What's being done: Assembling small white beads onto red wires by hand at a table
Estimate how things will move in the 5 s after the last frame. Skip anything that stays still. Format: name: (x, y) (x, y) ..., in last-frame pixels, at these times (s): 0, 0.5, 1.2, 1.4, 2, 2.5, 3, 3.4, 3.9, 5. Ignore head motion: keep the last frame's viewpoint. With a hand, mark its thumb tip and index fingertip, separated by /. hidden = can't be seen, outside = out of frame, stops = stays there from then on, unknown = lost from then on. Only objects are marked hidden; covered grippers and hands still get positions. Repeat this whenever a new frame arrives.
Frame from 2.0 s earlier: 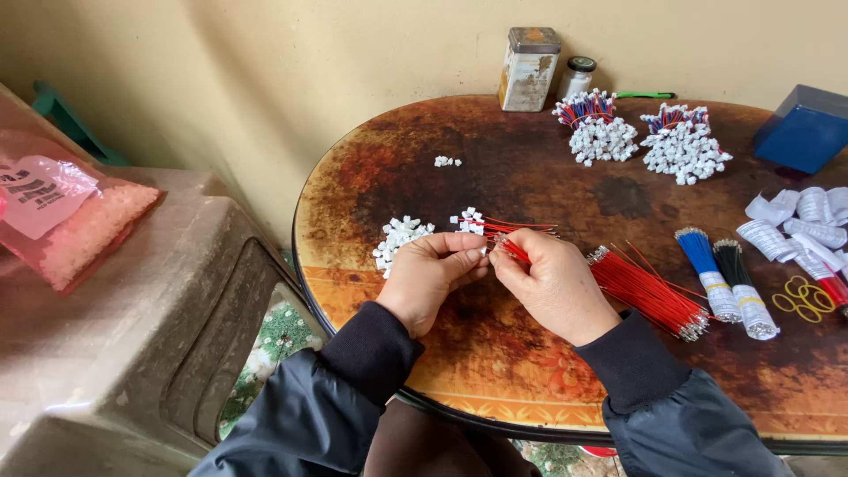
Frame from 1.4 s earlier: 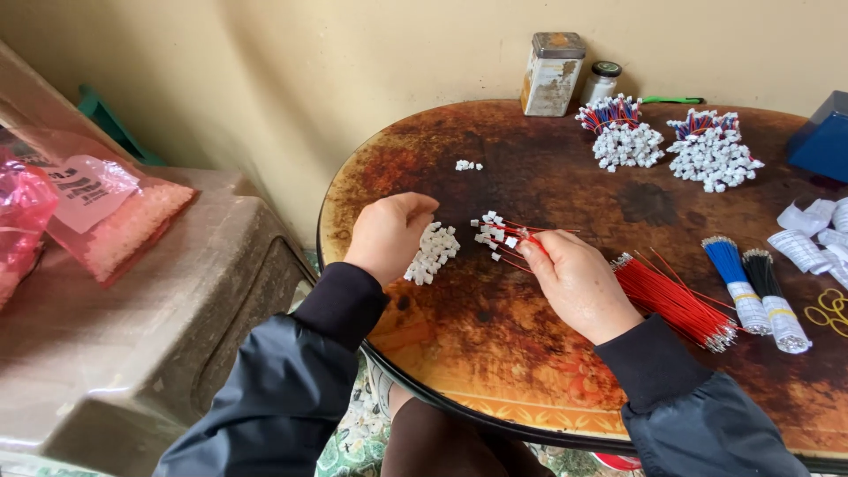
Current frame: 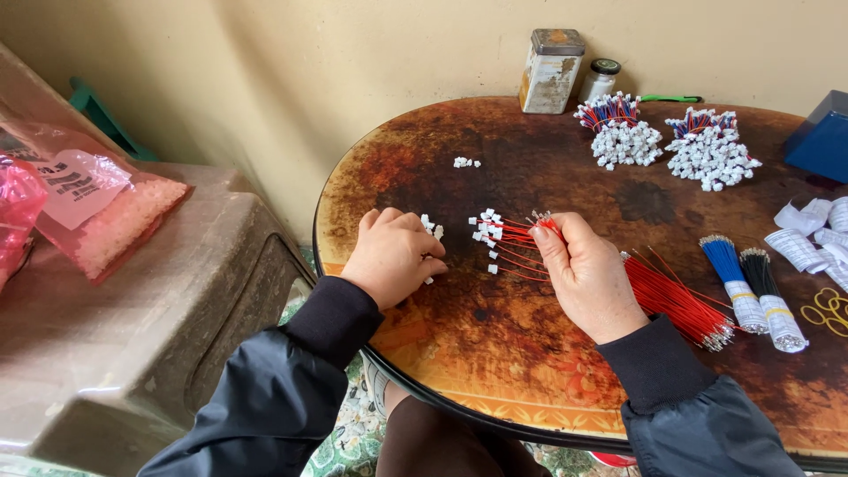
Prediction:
bunch of red wires: (545, 227) (545, 228) (546, 228) (544, 228) (537, 235) (531, 241) (536, 249) (534, 252) (532, 255) (559, 228)
small white connector bead: hidden hidden hidden hidden hidden (502, 258) (489, 252) (490, 256) (490, 259) (488, 243)
left hand: (445, 265)/(438, 257) (437, 273)/(436, 266) (435, 265)/(431, 259) (430, 246)/(431, 243) (427, 287)/(424, 283) (508, 270)/(503, 256) (498, 261)/(494, 246) (506, 266)/(496, 249) (506, 268)/(494, 254) (482, 251)/(487, 241)
right hand: (543, 229)/(540, 236) (541, 233)/(537, 240) (542, 232)/(537, 242) (541, 232)/(537, 241) (532, 237)/(530, 246) (516, 243)/(509, 256) (510, 259)/(509, 258) (512, 255)/(512, 267) (511, 260)/(516, 271) (544, 217)/(533, 223)

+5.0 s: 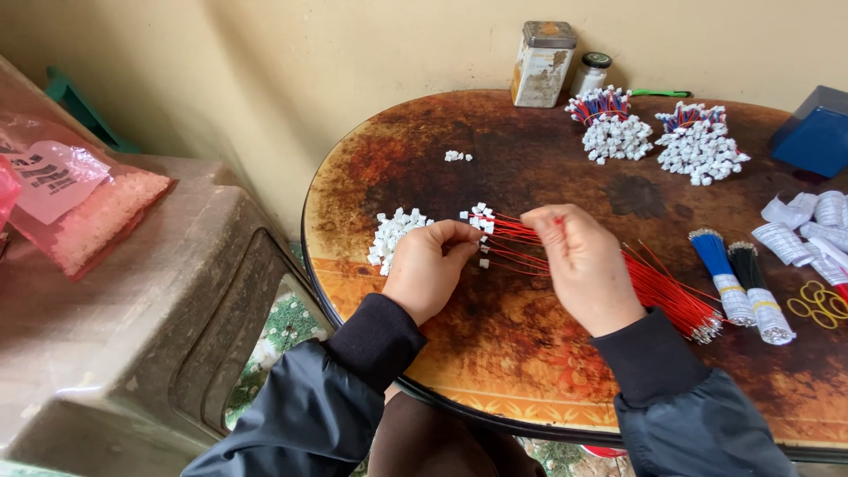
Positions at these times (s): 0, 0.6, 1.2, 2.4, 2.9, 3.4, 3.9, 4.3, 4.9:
bunch of red wires: (554, 225) (529, 230) (529, 241) (542, 235) (535, 235) (536, 238) stops
small white connector bead: (481, 240) (450, 246) (450, 246) hidden hidden hidden hidden hidden hidden
left hand: (475, 248)/(481, 238) (417, 273)/(416, 258) (441, 254)/(435, 250) (498, 229)/(504, 229) (506, 238)/(509, 244) (490, 229)/(497, 229) (494, 231)/(501, 228) (495, 230)/(504, 225) (503, 235)/(508, 233)
right hand: (539, 214)/(527, 220) (526, 233)/(525, 238) (519, 236)/(516, 237) (526, 236)/(528, 243) (518, 235)/(520, 244) (517, 241)/(519, 243) (520, 245)/(524, 246) (523, 243)/(523, 244) (514, 244)/(518, 245)

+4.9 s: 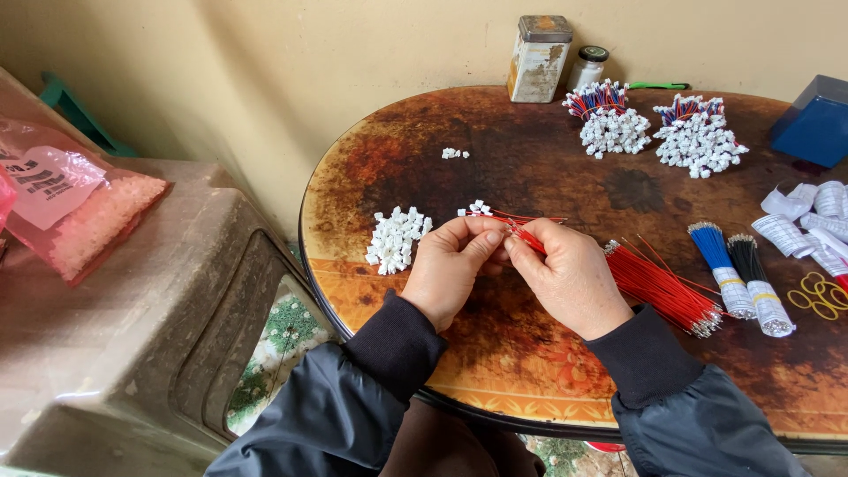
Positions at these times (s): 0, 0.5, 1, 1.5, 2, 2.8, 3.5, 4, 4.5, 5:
bunch of red wires: (529, 238) (538, 224) (531, 227) (529, 227) (529, 227) (512, 233) (511, 223) (514, 239) (537, 231) (540, 221)
small white connector bead: hidden hidden hidden hidden hidden hidden (467, 234) (488, 236) (499, 235) (488, 213)
left hand: (500, 232)/(505, 229) (413, 218)/(417, 211) (416, 243)/(414, 235) (424, 247)/(416, 242) (454, 242)/(454, 236) (487, 238)/(488, 235) (455, 231)/(470, 229) (485, 237)/(488, 241) (492, 234)/(500, 236) (482, 209)/(491, 212)
right hand: (510, 240)/(515, 241) (529, 222)/(523, 220) (529, 231)/(525, 219) (528, 231)/(524, 224) (530, 227)/(514, 223) (506, 238)/(505, 245) (507, 228)/(504, 234) (499, 242)/(497, 253) (508, 235)/(509, 239) (522, 225)/(517, 236)

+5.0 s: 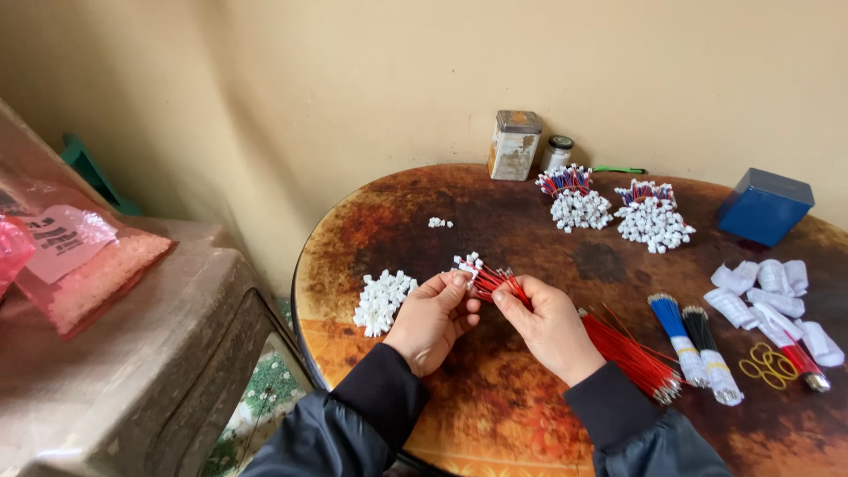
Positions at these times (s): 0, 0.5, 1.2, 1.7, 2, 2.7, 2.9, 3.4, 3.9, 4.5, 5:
bunch of red wires: (514, 289) (511, 277) (499, 285) (491, 286) (502, 273) (524, 260) (513, 270) (514, 283) (511, 286) (509, 290) (505, 291)
small white connector bead: hidden hidden hidden hidden hidden hidden hidden (447, 278) (479, 291) (467, 291) (468, 290)
left hand: (464, 277)/(472, 279) (460, 272)/(470, 272) (469, 278)/(475, 281) (466, 280)/(470, 281) (406, 264)/(412, 262) (417, 301)/(417, 285) (421, 305)/(420, 296) (444, 286)/(440, 287) (480, 290)/(483, 291) (464, 290)/(472, 283) (464, 289)/(472, 280)
right hand: (498, 292)/(495, 302) (489, 282)/(489, 287) (487, 287)/(491, 290) (483, 286)/(484, 286) (501, 276)/(497, 277) (523, 265)/(521, 262) (511, 275)/(510, 272) (496, 281)/(496, 282) (494, 291)/(493, 291) (493, 293)/(492, 295) (491, 295)/(489, 298)

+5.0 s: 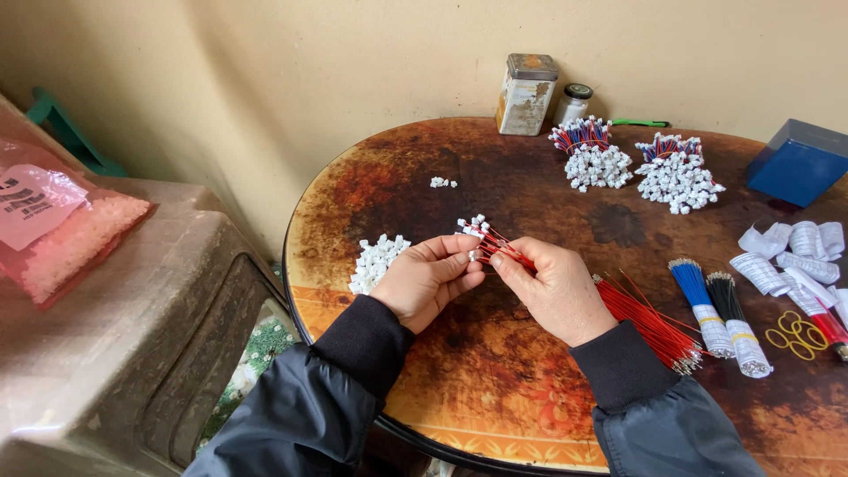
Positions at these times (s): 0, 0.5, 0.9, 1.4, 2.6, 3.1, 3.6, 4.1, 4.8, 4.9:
small white connector bead: hidden hidden hidden hidden (489, 245) (482, 247) (476, 246) (470, 237) (471, 241) (471, 244)
left hand: (469, 254)/(477, 244) (473, 256)/(479, 249) (476, 257)/(480, 249) (410, 249)/(416, 234) (485, 252)/(492, 251) (475, 247)/(480, 251) (469, 243)/(479, 243) (466, 233)/(472, 244) (469, 234)/(475, 248) (470, 233)/(475, 250)
right hand: (498, 260)/(496, 263) (497, 262)/(500, 268) (491, 260)/(491, 262) (506, 250)/(503, 249) (505, 252)/(507, 252) (501, 253)/(503, 252) (505, 254)/(501, 248) (500, 242)/(497, 248) (491, 257)/(493, 259) (491, 258)/(494, 259)

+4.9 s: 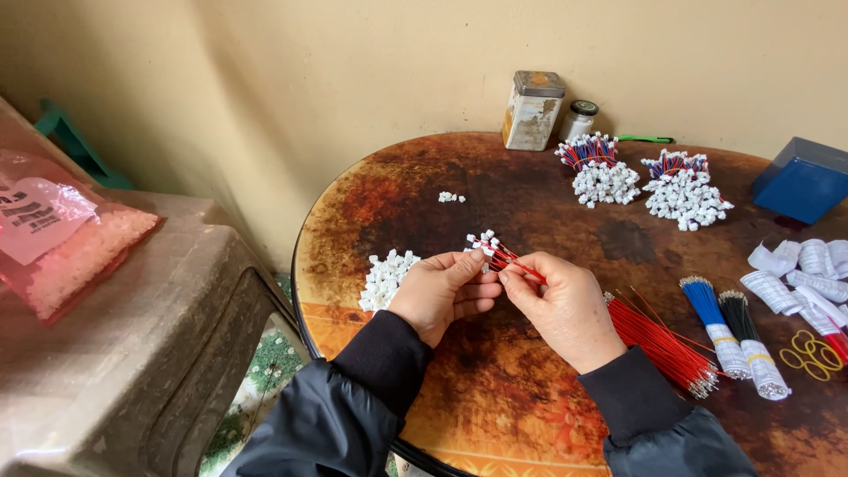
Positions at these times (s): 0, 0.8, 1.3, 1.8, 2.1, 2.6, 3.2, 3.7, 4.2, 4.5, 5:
bunch of red wires: (527, 272) (520, 281) (515, 281) (513, 278) (524, 262) (537, 254) (526, 270) (523, 275) (523, 267) (524, 268) (536, 267)
small white connector bead: hidden hidden hidden hidden hidden hidden (466, 261) (502, 265) (492, 266) (488, 266) (478, 263)
left hand: (485, 250)/(489, 267) (489, 254)/(490, 270) (491, 257)/(492, 270) (486, 255)/(490, 267) (415, 237)/(421, 235) (423, 281)/(432, 280) (460, 268)/(464, 260) (500, 269)/(504, 267) (491, 266)/(500, 265) (484, 263)/(492, 267) (476, 260)/(491, 253)
right hand: (506, 275)/(508, 276) (507, 280)/(513, 282) (505, 282)/(509, 282) (505, 278)/(505, 274) (519, 265)/(515, 265) (526, 256)/(522, 249) (511, 269)/(512, 271) (507, 275)/(505, 276) (503, 269)/(497, 278) (495, 272)/(495, 275) (503, 271)/(502, 274)

